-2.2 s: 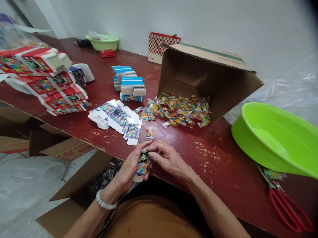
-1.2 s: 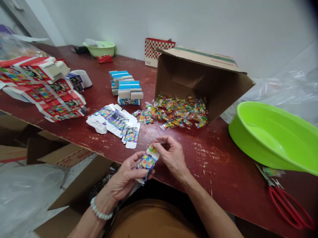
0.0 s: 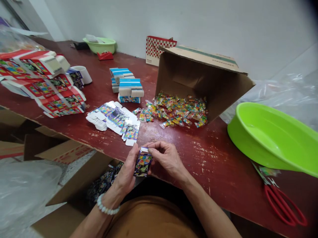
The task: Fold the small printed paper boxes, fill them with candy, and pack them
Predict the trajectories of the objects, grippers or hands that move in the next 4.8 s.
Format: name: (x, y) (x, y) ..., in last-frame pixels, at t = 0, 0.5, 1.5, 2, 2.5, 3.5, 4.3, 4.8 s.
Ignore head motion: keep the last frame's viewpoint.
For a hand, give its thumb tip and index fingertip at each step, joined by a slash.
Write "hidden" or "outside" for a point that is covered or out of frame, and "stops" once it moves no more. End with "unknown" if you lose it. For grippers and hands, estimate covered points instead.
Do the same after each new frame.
small purple printed paper box: (143, 164) (131, 170) hidden hidden hidden hidden hidden hidden
small purple printed paper box: (131, 133) (131, 133) (137, 153) (141, 160) (140, 169) (144, 160) (149, 166) (145, 167)
left hand: (141, 143)/(153, 144) (135, 153)/(140, 150) (141, 154)/(144, 147) (152, 165)/(153, 170) (153, 176)/(153, 180) (158, 163)/(155, 164) (150, 153)/(147, 153) (143, 146)/(155, 150)
right hand: (148, 150)/(147, 153) (139, 162)/(136, 161) (140, 142)/(145, 142) (149, 153)/(149, 151) (154, 165)/(152, 159) (152, 156)/(149, 150) (154, 150)/(156, 150) (150, 152)/(150, 155)

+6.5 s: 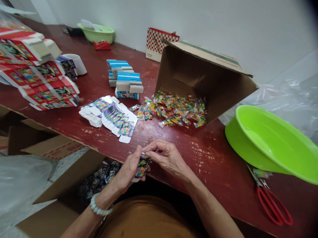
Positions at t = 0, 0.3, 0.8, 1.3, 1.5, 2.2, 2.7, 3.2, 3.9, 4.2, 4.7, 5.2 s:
small purple printed paper box: (142, 167) (140, 165) (121, 211) (139, 175) (140, 173) (140, 175) (137, 175) (136, 176) hidden hidden hidden hidden
small purple printed paper box: (127, 130) (127, 130) (127, 130) (127, 130) (127, 130) (127, 130) (127, 130) (127, 130) (127, 130) (126, 134) (132, 143) (139, 164)
colorful wrapped candy: hidden (162, 123) (163, 129) (149, 154) (144, 159) hidden hidden hidden hidden hidden hidden hidden
left hand: (141, 146)/(154, 156) (142, 151)/(144, 145) (123, 212)/(127, 198) (145, 179)/(146, 169) (149, 172)/(149, 159) (140, 151)/(149, 155) (136, 149)/(151, 150) (135, 151)/(150, 151) (114, 162)/(109, 149) (128, 143)/(119, 131) (131, 149)/(123, 137) (150, 179)/(149, 176)
right hand: (147, 153)/(144, 156) (151, 141)/(146, 140) (164, 132)/(160, 129) (154, 148)/(150, 145) (151, 154)/(147, 153) (148, 162)/(145, 164) (144, 159)/(143, 163) (142, 158)/(143, 162) (133, 130)/(134, 122) (127, 134)/(133, 125) (140, 138)/(143, 138) (143, 160)/(145, 155)

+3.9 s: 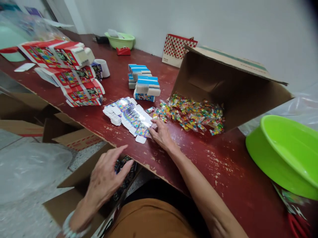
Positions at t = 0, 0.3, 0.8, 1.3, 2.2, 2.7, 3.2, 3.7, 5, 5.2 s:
small purple printed paper box: (143, 132) (142, 134) (149, 144) (157, 165) (157, 171) (162, 166) (165, 157) (164, 169) (160, 168) (161, 169)
left hand: (131, 160)/(127, 146) (144, 143)/(136, 131) (148, 149)/(141, 137) (168, 181)/(166, 179) (171, 188)/(166, 183) (172, 182)/(170, 172) (169, 159)/(162, 148) (164, 154)/(160, 153) (162, 145)/(168, 143) (168, 150)/(166, 145)
right hand: (149, 131)/(151, 124) (143, 134)/(148, 127) (156, 140)/(159, 140) (161, 162)/(162, 157) (168, 171)/(164, 168) (166, 179)/(158, 149) (169, 151)/(167, 147) (168, 151)/(169, 155) (167, 157)/(165, 161) (168, 149)/(165, 148)

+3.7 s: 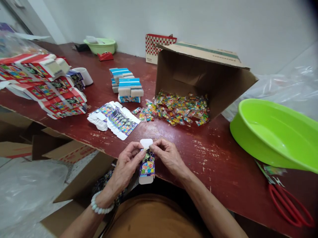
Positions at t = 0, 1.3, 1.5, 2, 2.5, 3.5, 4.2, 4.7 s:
small purple printed paper box: (147, 165) (143, 164) (146, 166) (135, 203) (149, 165) (147, 169) (143, 169) hidden
colorful wrapped candy: hidden hidden hidden (167, 129) (157, 143) hidden hidden hidden
left hand: (147, 151)/(143, 150) (142, 142)/(152, 140) (151, 147)/(151, 143) (132, 210)/(138, 193) (154, 166)/(157, 155) (150, 153)/(155, 155) (139, 146)/(154, 147) unknown
right hand: (149, 148)/(152, 151) (148, 153)/(148, 157) (152, 146)/(149, 145) (169, 129)/(167, 130) (158, 144)/(156, 139) (153, 156)/(151, 152) (146, 153)/(147, 157) (145, 155)/(145, 149)

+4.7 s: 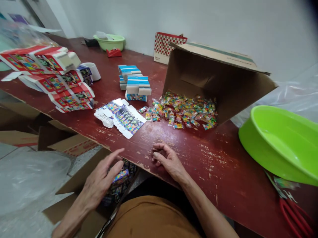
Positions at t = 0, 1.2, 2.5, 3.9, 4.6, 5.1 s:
small purple printed paper box: (132, 124) (149, 167) (153, 167) (152, 165) (146, 155) (144, 151)
right hand: (152, 155)/(151, 148) (154, 156)/(153, 139) (159, 151)/(160, 152) (157, 155)/(158, 155) (164, 128)/(164, 121) (173, 128)/(171, 127)

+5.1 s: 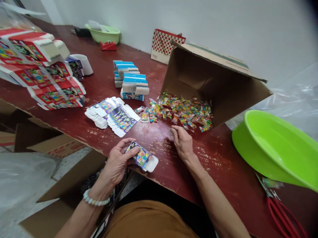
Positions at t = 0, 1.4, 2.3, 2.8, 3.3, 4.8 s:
small purple printed paper box: (141, 157) (152, 172) (131, 179) hidden hidden hidden
small purple printed paper box: (123, 120) (123, 120) (123, 120) (123, 119) (148, 163) (153, 175)
left hand: (141, 148)/(134, 142) (157, 153)/(160, 157) (133, 164)/(139, 156) (130, 128)/(120, 122) (148, 167)/(143, 161) (154, 158)/(149, 155)
right hand: (172, 131)/(169, 130) (158, 159)/(155, 159) (145, 176)/(144, 162) (154, 162)/(153, 158) (157, 150)/(157, 143) (158, 158)/(159, 151)

